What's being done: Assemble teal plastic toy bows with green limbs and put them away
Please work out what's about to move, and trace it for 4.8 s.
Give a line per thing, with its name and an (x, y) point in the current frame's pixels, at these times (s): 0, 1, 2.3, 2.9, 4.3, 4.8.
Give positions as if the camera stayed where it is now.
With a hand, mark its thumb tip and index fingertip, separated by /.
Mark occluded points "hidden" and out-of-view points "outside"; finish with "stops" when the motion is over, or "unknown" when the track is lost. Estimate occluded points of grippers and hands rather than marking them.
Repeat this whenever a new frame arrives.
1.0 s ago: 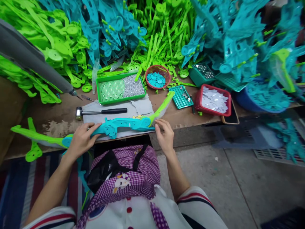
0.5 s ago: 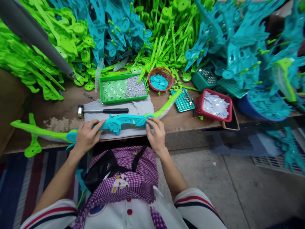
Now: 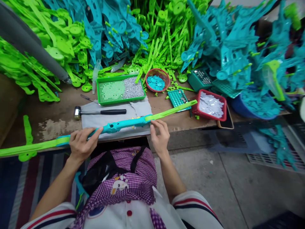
teal toy bow with green limbs: (112, 127) (111, 120) (114, 115) (112, 116) (105, 128) (119, 135)
left hand: (96, 135)/(102, 127) (99, 124)/(103, 118) (101, 120)/(105, 112) (99, 122)/(103, 114) (66, 125)/(64, 125) (58, 139)/(66, 138)
right hand: (152, 125)/(149, 121) (119, 123)/(115, 123) (135, 116)/(136, 120) (141, 118)/(141, 115) (139, 105)/(143, 107) (137, 110)/(145, 111)

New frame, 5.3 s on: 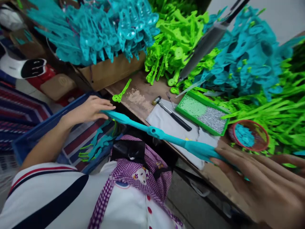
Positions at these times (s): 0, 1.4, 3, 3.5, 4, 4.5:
teal toy bow with green limbs: (155, 132) (89, 143) (117, 139) hidden hidden hidden
teal plastic bow body shell: hidden hidden (97, 38) (223, 96) (266, 127) (222, 109)
small teal button battery tray: (268, 177) (268, 177) (268, 177) (268, 177) (268, 177) (276, 181)
left hand: (112, 118)/(117, 110) (101, 145)/(100, 142) (114, 64)/(93, 44) (164, 127)/(173, 130) (194, 143)/(216, 125) (200, 141)/(202, 129)
right hand: (219, 158)/(215, 146) (118, 141)/(117, 141) (159, 138)/(152, 135) (199, 118)/(201, 111) (247, 137)/(241, 132) (256, 162)/(251, 157)

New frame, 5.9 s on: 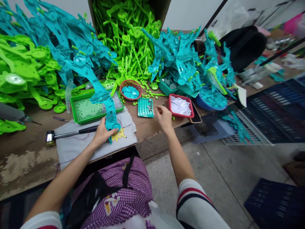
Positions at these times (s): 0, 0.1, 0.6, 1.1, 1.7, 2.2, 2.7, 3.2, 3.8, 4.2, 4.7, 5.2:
right hand: (155, 109)/(153, 108) (153, 109)/(150, 109) (126, 115)/(124, 115) (113, 114)/(109, 113) (130, 111)/(127, 108) (141, 111)/(141, 112) (112, 114)/(110, 114) (114, 115)/(110, 113) (147, 119)/(143, 118) (139, 117)/(138, 117) (139, 96)/(139, 100) (113, 96)/(109, 100)

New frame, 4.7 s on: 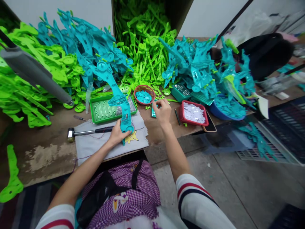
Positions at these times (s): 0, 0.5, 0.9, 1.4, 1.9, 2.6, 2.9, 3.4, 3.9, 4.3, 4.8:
teal plastic bow body shell: (118, 100) (119, 99) (116, 98) (151, 98) (178, 106) (115, 140) stops
thin red wire: (85, 156) (85, 156) (85, 156) (128, 131) (132, 131) (98, 169) (107, 155) (126, 146) (118, 155) (116, 153) (61, 157)
left hand: (131, 131)/(125, 120) (131, 132)/(125, 120) (132, 136)/(125, 119) (130, 136)/(136, 131) (126, 128)/(126, 128) (82, 183)/(85, 182) (99, 149)/(100, 145) (109, 157)/(108, 150) (114, 157)/(116, 155) (85, 160)/(86, 158) (40, 156)/(34, 156)
right hand: (154, 101)/(154, 105) (130, 100)/(125, 103) (127, 112)/(126, 112) (151, 117)/(149, 117) (164, 127)/(159, 129) (127, 133)/(126, 132) (104, 166)/(103, 168) (124, 139)/(125, 141) (114, 157)/(114, 156) (152, 139)/(150, 142) (192, 153)/(190, 154)

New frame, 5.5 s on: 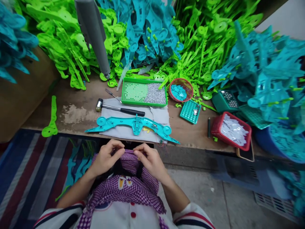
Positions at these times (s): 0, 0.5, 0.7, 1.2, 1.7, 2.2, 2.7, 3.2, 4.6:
thin red wire: (129, 150) (143, 123) (142, 125) (147, 131) (140, 132) (139, 132) (140, 132) (139, 132) (134, 127)
left hand: (123, 149)/(122, 147) (128, 131)/(125, 125) (130, 126)/(127, 128) (136, 131)/(133, 122) (134, 131)/(132, 121) (135, 132)/(131, 120) (136, 133)/(133, 122) (138, 133)/(137, 126) (126, 124)/(125, 127)
right hand: (134, 152)/(132, 153) (151, 120)/(150, 122) (151, 123)/(150, 125) (152, 134)/(150, 137) (145, 132)/(145, 135) (143, 132)/(143, 135) (142, 132)/(143, 136) (142, 130)/(141, 133) (141, 127)/(140, 128)

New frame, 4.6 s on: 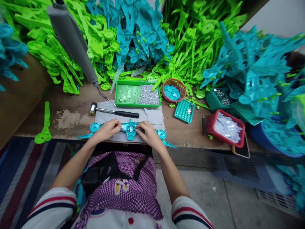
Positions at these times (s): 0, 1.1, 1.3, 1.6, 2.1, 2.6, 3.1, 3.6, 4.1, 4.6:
teal plastic bow body shell: (130, 129) (129, 129) (130, 129) (129, 129) (130, 129) (131, 130) (130, 129) (129, 129) (130, 130) (140, 128)
thin red wire: (128, 128) (125, 126) (125, 126) (125, 127) (125, 127) (113, 125) (100, 120) (88, 119) (86, 118) (94, 125)
left hand: (120, 126)/(120, 129) (117, 123)/(117, 126) (117, 123)/(117, 126) (120, 126)/(120, 128) (118, 124)/(119, 126) (98, 121)/(99, 122) (86, 118)/(83, 117) (70, 113)/(64, 112) (64, 108)/(57, 105) (74, 127)/(83, 127)
right hand: (135, 128)/(134, 128) (134, 132)/(133, 132) (135, 132)/(132, 133) (136, 133)/(132, 132) (137, 134)/(131, 134) (142, 136)/(140, 131) (143, 124)/(143, 125) (134, 127)/(133, 123) (139, 137)/(138, 127) (148, 134)/(145, 127)

